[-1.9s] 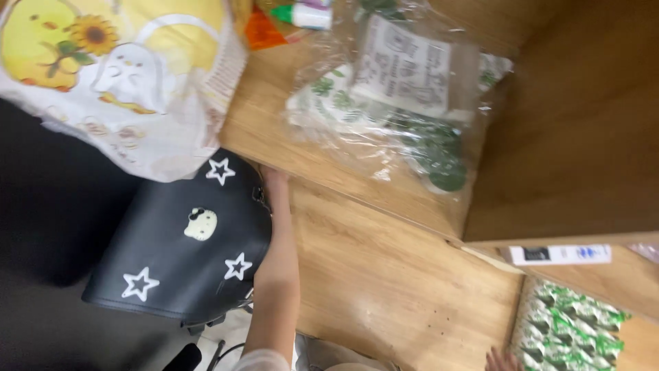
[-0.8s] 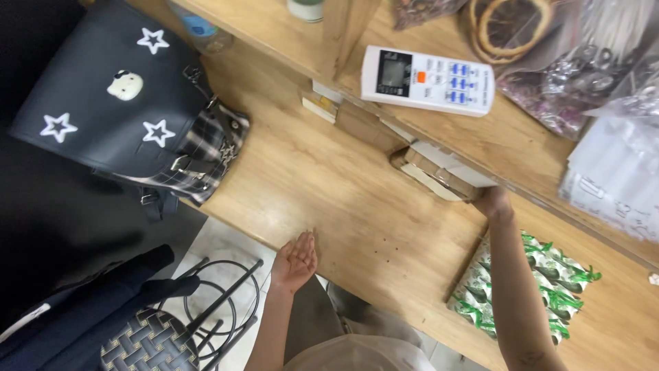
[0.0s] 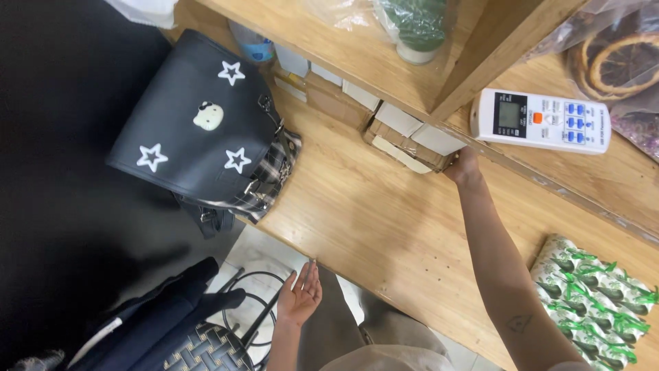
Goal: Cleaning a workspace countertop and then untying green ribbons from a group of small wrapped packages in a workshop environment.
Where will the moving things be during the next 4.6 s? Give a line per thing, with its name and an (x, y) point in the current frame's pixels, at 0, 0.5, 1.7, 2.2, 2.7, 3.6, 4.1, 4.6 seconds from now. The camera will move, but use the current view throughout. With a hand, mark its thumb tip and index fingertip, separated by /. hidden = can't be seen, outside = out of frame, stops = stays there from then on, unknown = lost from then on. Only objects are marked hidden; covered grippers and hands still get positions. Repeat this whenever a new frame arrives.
brown cardboard box: (407, 147) (418, 170) stops
green and white leaf-print gift box: (556, 335) (556, 335) (556, 335) (556, 335) (556, 333) (608, 366) outside outside
green ribbon: (562, 337) (562, 337) (562, 337) (562, 337) (581, 357) outside outside outside
left hand: (295, 272)/(305, 264) (335, 255)/(350, 255) unknown
right hand: (460, 130)/(447, 132) (472, 191)/(470, 180) outside outside/(600, 370) outside outside outside outside

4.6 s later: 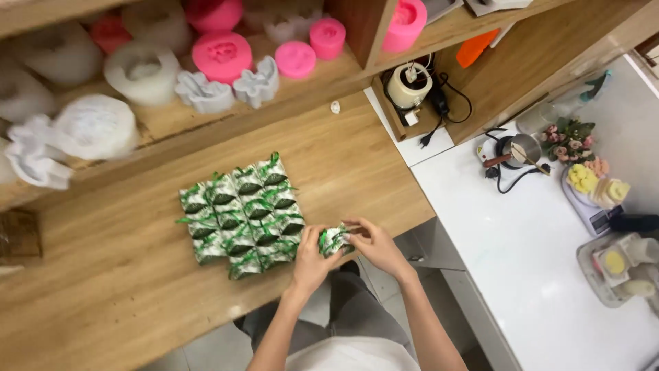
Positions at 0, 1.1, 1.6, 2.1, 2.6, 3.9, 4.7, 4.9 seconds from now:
green and white leaf-print gift box: (334, 241) (358, 206) (358, 173) (358, 173) (358, 172) (360, 179) (332, 211) (327, 212)
green ribbon: (327, 242) (365, 210) (376, 196) (371, 200) (374, 197) (382, 197) (412, 188) (403, 190)
left hand: (340, 250)/(327, 227) (363, 222)/(352, 196) (360, 197)/(368, 175) (361, 197)/(369, 178) (359, 198)/(370, 180) (361, 204)/(375, 182) (340, 223)/(323, 193) (348, 217)/(336, 185)
right hand: (348, 236)/(343, 221) (380, 201)/(378, 194) (380, 192)/(380, 188) (376, 196)/(377, 193) (383, 194)/(384, 189) (398, 190)/(399, 188) (435, 178)/(429, 179) (421, 186)/(417, 189)

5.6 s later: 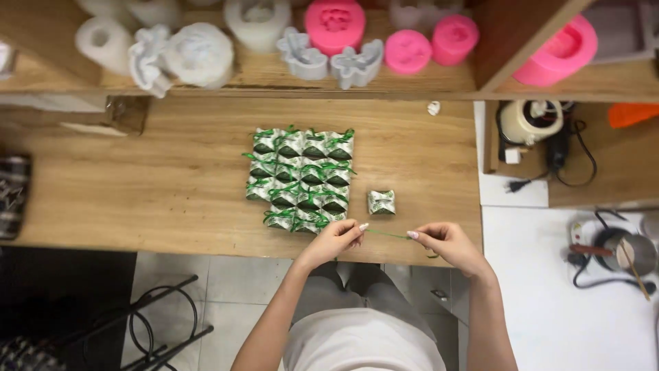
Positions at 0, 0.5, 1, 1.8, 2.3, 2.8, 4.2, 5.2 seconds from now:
green ribbon: (388, 234) (298, 217) (199, 161) (194, 158) (197, 153) stops
green and white leaf-print gift box: (333, 220) (333, 220) (333, 220) (333, 220) (333, 220) (346, 215) (492, 235) (444, 208)
green ribbon: (333, 221) (333, 221) (333, 221) (333, 221) (333, 221) (345, 215) (519, 209) (484, 195)
left hand: (363, 226)/(357, 243) (246, 231)/(252, 244) (167, 216)/(173, 220) (158, 222)/(149, 213) (201, 220)/(190, 209) (326, 243)/(320, 226) (500, 271)/(515, 217) (440, 234)/(476, 202)
right hand: (414, 236)/(411, 238) (351, 204)/(343, 201) (234, 108)/(231, 107) (240, 88)/(245, 74) (341, 140)/(342, 132) (345, 216)/(345, 210) (548, 288)/(551, 279) (490, 215)/(493, 207)

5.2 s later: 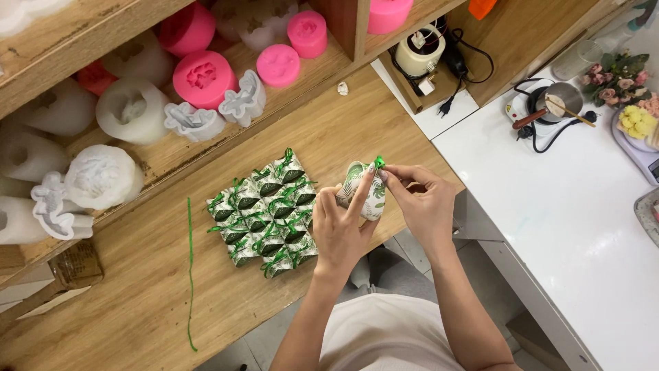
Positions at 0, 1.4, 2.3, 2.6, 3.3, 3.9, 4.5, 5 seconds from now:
green and white leaf-print gift box: (362, 192) (352, 232) (308, 246) (308, 246) (308, 246) (308, 246) (308, 246) (341, 225)
green ribbon: (379, 163) (410, 206) (301, 288) (218, 295) (189, 260) (193, 273) (196, 281) (196, 281)
left hand: (374, 214)/(371, 173) (359, 246)/(347, 221) (250, 329)/(259, 340) outside (125, 365)/(124, 366) outside (193, 309)/(214, 314) (338, 232)/(335, 236)
right hand: (388, 175)/(386, 167) (429, 177)/(424, 182) (269, 280)/(272, 278) (187, 280)/(184, 285) (152, 216)/(153, 215) (147, 216)/(145, 203) (279, 179)/(280, 175) (347, 223)/(342, 216)

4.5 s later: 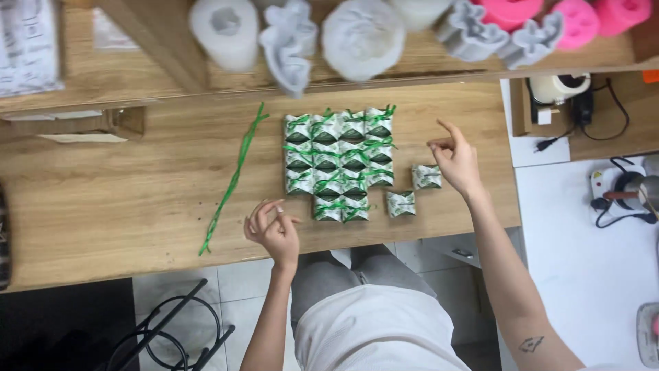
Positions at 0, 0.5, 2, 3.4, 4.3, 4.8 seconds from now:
green and white leaf-print gift box: (401, 203) (426, 205) (442, 204) (443, 198) (434, 198) (434, 197)
left hand: (284, 211)/(298, 224) (423, 211)/(416, 212) (448, 190)/(439, 192) (456, 214)/(455, 201) (452, 198)/(449, 197) (448, 196)/(445, 193)
right hand: (433, 141)/(432, 136) (442, 210)/(441, 202) (464, 227)/(465, 218) (470, 207)/(472, 203) (464, 205)/(466, 207) (470, 209)/(474, 203)

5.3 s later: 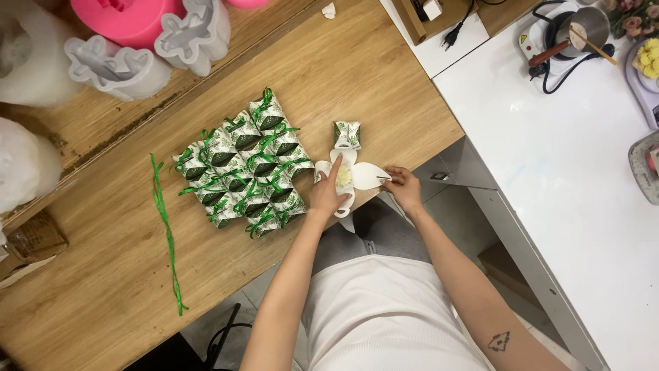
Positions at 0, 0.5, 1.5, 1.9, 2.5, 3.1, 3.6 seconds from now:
green and white leaf-print gift box: (349, 178) (351, 177) (231, 195) (57, 278) (98, 273) stops
clear packet with pale yellow flower: (343, 176) (345, 185) (239, 287) (87, 364) (5, 364) (149, 298) (283, 238)
left hand: (348, 197)/(339, 155) (351, 195)/(337, 173) (234, 287)/(241, 280) (96, 360)/(88, 353) outside (106, 284)/(124, 289) (258, 230)/(262, 226)
right hand: (383, 180)/(386, 169) (384, 180)/(385, 172) (231, 223)/(226, 210) (36, 312)/(34, 301) outside/(2, 302) (161, 309)/(157, 272) (289, 224)/(279, 208)

